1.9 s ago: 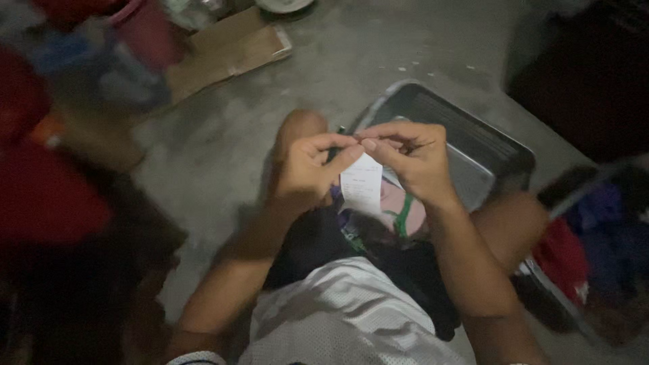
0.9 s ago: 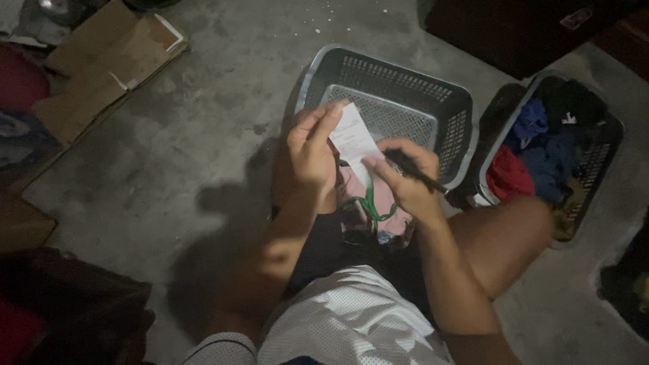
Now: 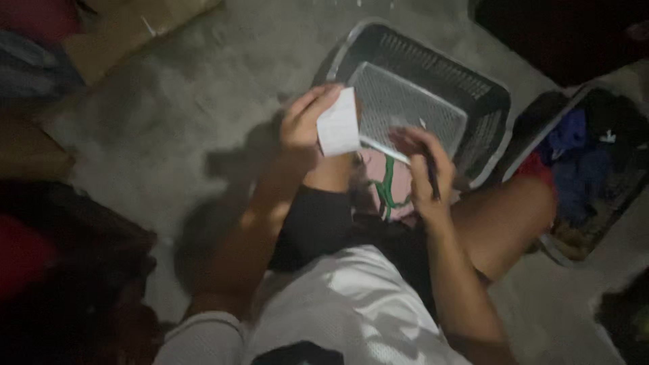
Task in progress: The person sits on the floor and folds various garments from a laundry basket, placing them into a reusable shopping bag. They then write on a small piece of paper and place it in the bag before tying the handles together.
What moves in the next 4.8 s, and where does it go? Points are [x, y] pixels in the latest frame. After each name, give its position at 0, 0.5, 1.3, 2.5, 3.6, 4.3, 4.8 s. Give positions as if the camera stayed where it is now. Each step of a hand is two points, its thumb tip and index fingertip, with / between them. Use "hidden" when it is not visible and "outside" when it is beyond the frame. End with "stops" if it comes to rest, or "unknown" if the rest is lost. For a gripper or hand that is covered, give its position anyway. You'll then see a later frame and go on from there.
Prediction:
small white paper slip: [339, 123] [330, 128] [321, 117] [319, 118] [321, 84] [374, 113] [405, 126]
black pen: [432, 177] [394, 160] [363, 128] [360, 127] [412, 135] [438, 142] [403, 84]
left hand: [325, 91]/[336, 86] [329, 114]/[328, 89] [319, 106]/[321, 80] [317, 106]/[318, 81] [293, 48]/[310, 17] [361, 99]/[377, 72] [394, 107]/[403, 101]
right hand: [411, 160]/[403, 140] [374, 140]/[367, 130] [329, 122]/[332, 123] [327, 119]/[330, 121] [418, 115]/[380, 110] [421, 131]/[396, 140] [420, 109]/[400, 107]

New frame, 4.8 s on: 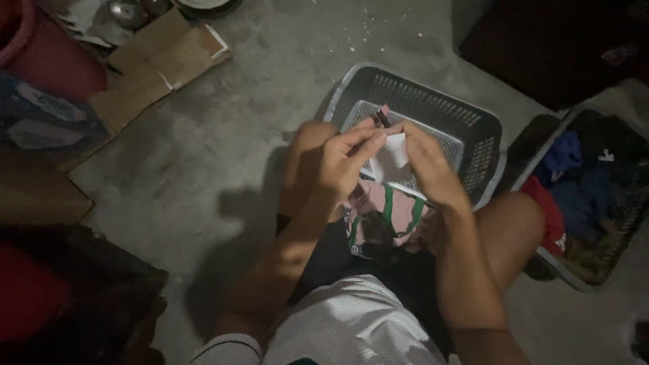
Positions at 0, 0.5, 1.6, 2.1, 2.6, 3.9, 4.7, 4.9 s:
small white paper slip: [391, 157] [369, 175] [270, 238] [320, 166] [301, 182] outside [420, 229] [424, 257]
black pen: [384, 121] [396, 123] hidden hidden outside hidden hidden hidden
left hand: [379, 141]/[388, 135] [360, 154]/[375, 145] unknown
right hand: [402, 142]/[385, 141] [377, 151]/[375, 139] [241, 183]/[243, 191] [288, 132]/[292, 139] [271, 142]/[278, 151] outside [413, 212]/[413, 212] [413, 248]/[404, 239]

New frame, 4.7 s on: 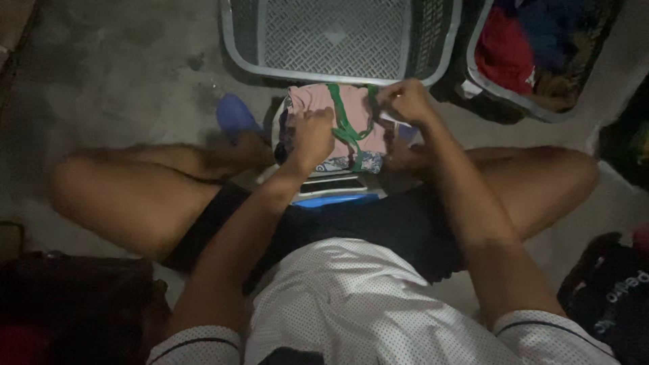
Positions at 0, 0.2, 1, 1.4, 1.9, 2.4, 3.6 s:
small white paper slip: [393, 118] [406, 148] [371, 149] [358, 142] [342, 134] [338, 134] [360, 124]
left hand: [324, 131]/[327, 120] [351, 133]/[347, 106] [354, 147]/[344, 71] [352, 158]/[327, 100] [349, 140]/[341, 123] [355, 154]/[329, 117] [346, 118]/[337, 84]
right hand: [381, 101]/[380, 100] [392, 142]/[380, 135] [351, 129]/[347, 126] [325, 120]/[333, 107] [339, 147]/[332, 117] [328, 131]/[316, 104] [355, 103]/[355, 98]

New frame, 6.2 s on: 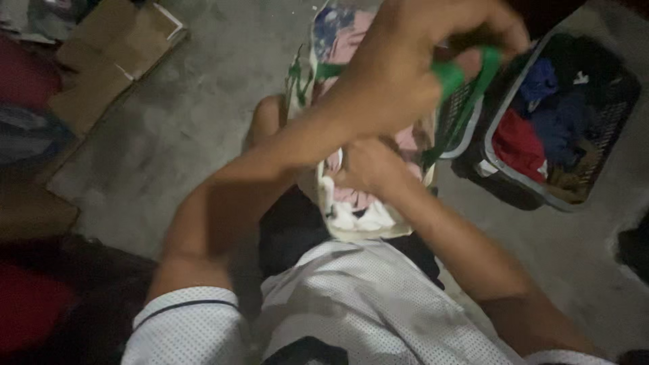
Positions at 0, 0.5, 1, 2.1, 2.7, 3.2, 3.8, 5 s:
small white paper slip: [335, 159] [362, 113] [354, 110] [377, 96] stops
cream tote bag with green handles, filled with clothes: [363, 127] [366, 122] [369, 117] [385, 113] [381, 115] [376, 115] [366, 111] [374, 112]
right hand: [332, 177]/[330, 135] [342, 194]/[322, 139] [331, 189]/[319, 138] outside/[418, 15] [415, 23]/outside [406, 18]/outside [335, 162]/[333, 90] [396, 10]/[408, 23]

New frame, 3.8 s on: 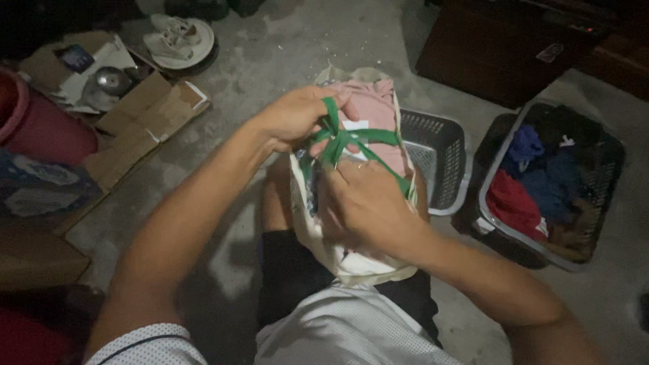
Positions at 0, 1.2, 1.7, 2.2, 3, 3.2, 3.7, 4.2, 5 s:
small white paper slip: [355, 140] [355, 140] [351, 193] [354, 176] [357, 200] stops
cream tote bag with green handles, filled with clothes: [355, 177] [359, 178] [355, 197] [358, 188] [358, 209] [353, 204] [347, 198] [348, 190] [356, 204]
left hand: [341, 99]/[349, 120] [354, 109]/[344, 96] [294, 177]/[295, 167] [264, 165]/[273, 163] [377, 182]/[384, 128] [372, 158]/[383, 130] [344, 136]/[340, 149] [344, 127]/[358, 129] [357, 159]/[359, 147]
right hand: [326, 222]/[323, 163] [371, 105]/[382, 112] [399, 171]/[418, 179] [433, 143]/[461, 150] [415, 174]/[412, 172] [425, 178]/[429, 172] [334, 118]/[355, 103] [364, 134]/[365, 145] [372, 174]/[377, 166]

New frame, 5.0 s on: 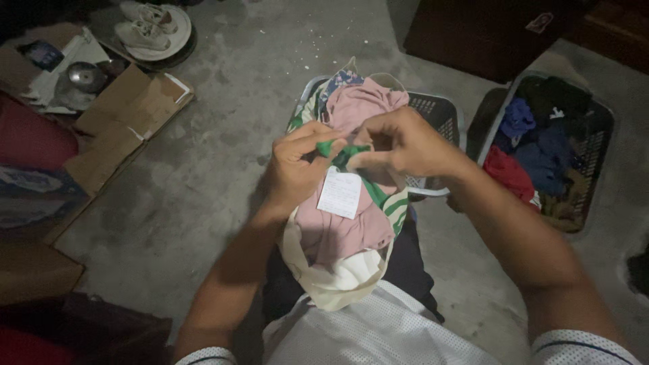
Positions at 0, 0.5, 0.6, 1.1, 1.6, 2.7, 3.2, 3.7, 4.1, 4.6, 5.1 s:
small white paper slip: [341, 189] [341, 189] [341, 189] [341, 189] [341, 189] [341, 189] [341, 189] [333, 176] [393, 74] [394, 4] [378, 32]
cream tote bag with green handles, filled with clothes: [345, 191] [345, 190] [344, 191] [346, 193] [346, 194] [340, 191] [346, 198] [358, 181] [393, 107] [405, 45] [390, 57]
left hand: [342, 144]/[343, 131] [328, 174]/[321, 164] [335, 177]/[324, 164] [324, 189]/[336, 174] [348, 168]/[347, 154] [356, 151]/[346, 134] [360, 166]/[366, 150] outside/[461, 345] [391, 226]/[394, 220] [353, 57]/[382, 62] [383, 151]/[384, 145]
right hand: [358, 158]/[364, 151] [378, 159]/[383, 158] [374, 158]/[379, 157] [365, 143]/[374, 137] [369, 151]/[383, 149] [358, 168]/[363, 139] [368, 164]/[365, 162] [403, 81]/[408, 89] [472, 8]/outside unknown

